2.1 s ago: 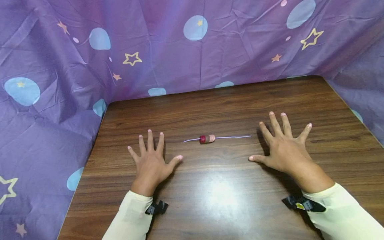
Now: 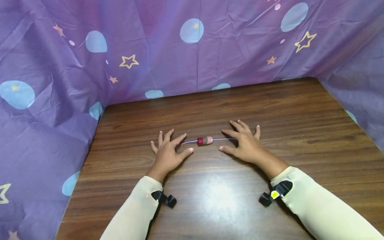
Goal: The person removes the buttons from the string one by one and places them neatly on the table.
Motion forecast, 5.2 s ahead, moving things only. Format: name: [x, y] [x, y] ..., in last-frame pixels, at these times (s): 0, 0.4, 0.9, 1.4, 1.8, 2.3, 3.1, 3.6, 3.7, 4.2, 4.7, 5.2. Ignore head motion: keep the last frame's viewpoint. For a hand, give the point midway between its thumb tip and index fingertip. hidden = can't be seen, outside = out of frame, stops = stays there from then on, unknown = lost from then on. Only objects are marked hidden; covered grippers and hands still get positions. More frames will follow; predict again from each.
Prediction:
purple string threaded with buttons: [206, 141] [206, 141] [206, 141] [206, 141] [206, 140] [208, 140] [209, 139] [209, 140] [209, 140] [215, 137] [220, 135] [219, 136]
left hand: [195, 141] [196, 142] [199, 141] [200, 142] [199, 143] [201, 143] [201, 140] [201, 140] [202, 141] [201, 139] [200, 139] [203, 139]
right hand: [226, 138] [223, 138] [222, 138] [221, 139] [222, 140] [225, 135] [224, 135] [224, 136] [223, 135] [217, 138] stops

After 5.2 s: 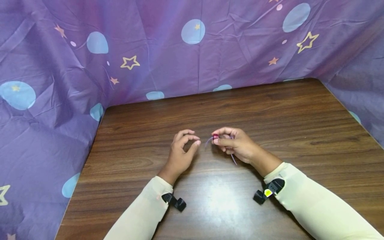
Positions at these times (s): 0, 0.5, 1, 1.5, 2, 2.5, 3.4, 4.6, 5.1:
purple string threaded with buttons: [221, 137] [220, 140] [220, 142] [218, 144] [218, 145] [218, 145] [219, 144] [220, 143] [221, 140]
left hand: [205, 140] [208, 141] [211, 143] stops
right hand: [218, 139] [218, 142] [218, 143] [216, 146] [216, 148] [215, 148] [214, 147] [214, 147] [217, 144]

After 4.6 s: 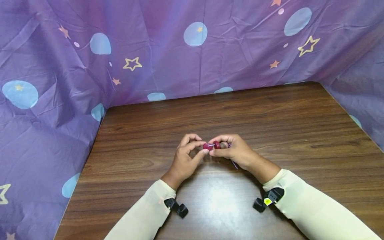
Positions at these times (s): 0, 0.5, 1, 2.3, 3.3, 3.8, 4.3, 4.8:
purple string threaded with buttons: [221, 145] [222, 142] [222, 142] [231, 140] [230, 144] [229, 144] stops
dark red button: [207, 147] [207, 146] [207, 147] [199, 142] [194, 143] stops
left hand: [212, 147] [212, 147] [212, 147] [204, 143] [199, 142] stops
right hand: [214, 149] [218, 146] [218, 146] [227, 143] [226, 142] [225, 143] stops

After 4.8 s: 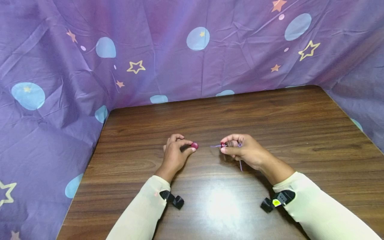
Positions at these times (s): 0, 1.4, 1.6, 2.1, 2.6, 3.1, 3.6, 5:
purple string threaded with buttons: [229, 145] [229, 144] [229, 143] [229, 144] [228, 145] [226, 147] [224, 150] [222, 150]
dark red button: hidden [221, 144] [220, 145] [219, 145] [217, 147] [215, 150] [213, 152] [212, 152]
left hand: [200, 146] [199, 144] [199, 144] [200, 143] [211, 148] [216, 150] [217, 153] [217, 153]
right hand: [226, 147] [226, 146] [226, 146] [226, 146] [225, 148] [223, 150] [221, 152] [221, 153]

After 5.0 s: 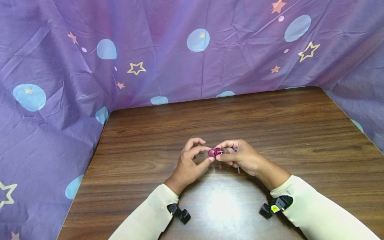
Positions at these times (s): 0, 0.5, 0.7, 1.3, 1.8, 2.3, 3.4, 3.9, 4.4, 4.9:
purple string threaded with buttons: [223, 151] [225, 152] [225, 153] [226, 153] [227, 150] [229, 148] [230, 145] [231, 144] [230, 146] [231, 147]
dark red button: [212, 153] [213, 155] [213, 155] [213, 154] [211, 152] [209, 151] [204, 146] [206, 145] stops
left hand: [217, 154] [218, 156] [219, 156] [218, 155] [216, 153] [214, 151] [210, 146] [211, 145] stops
right hand: [221, 154] [224, 154] [225, 154] [224, 152] [224, 152] [225, 151] [227, 148] [227, 147] [229, 146] [230, 143]

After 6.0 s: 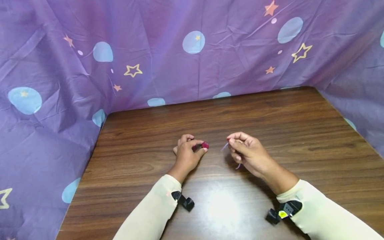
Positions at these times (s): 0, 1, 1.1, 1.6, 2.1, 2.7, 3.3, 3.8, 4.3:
purple string threaded with buttons: [230, 143] [230, 143] [230, 143] [230, 143] [231, 143] [229, 144] [227, 147] [226, 149] [224, 150]
left hand: [211, 145] [211, 145] [211, 145] [210, 145] [209, 143] [211, 141] [221, 147] [223, 149] [223, 150]
right hand: [233, 140] [231, 143] [231, 143] [231, 144] [231, 144] [231, 145] [230, 147] [228, 149] [226, 151]

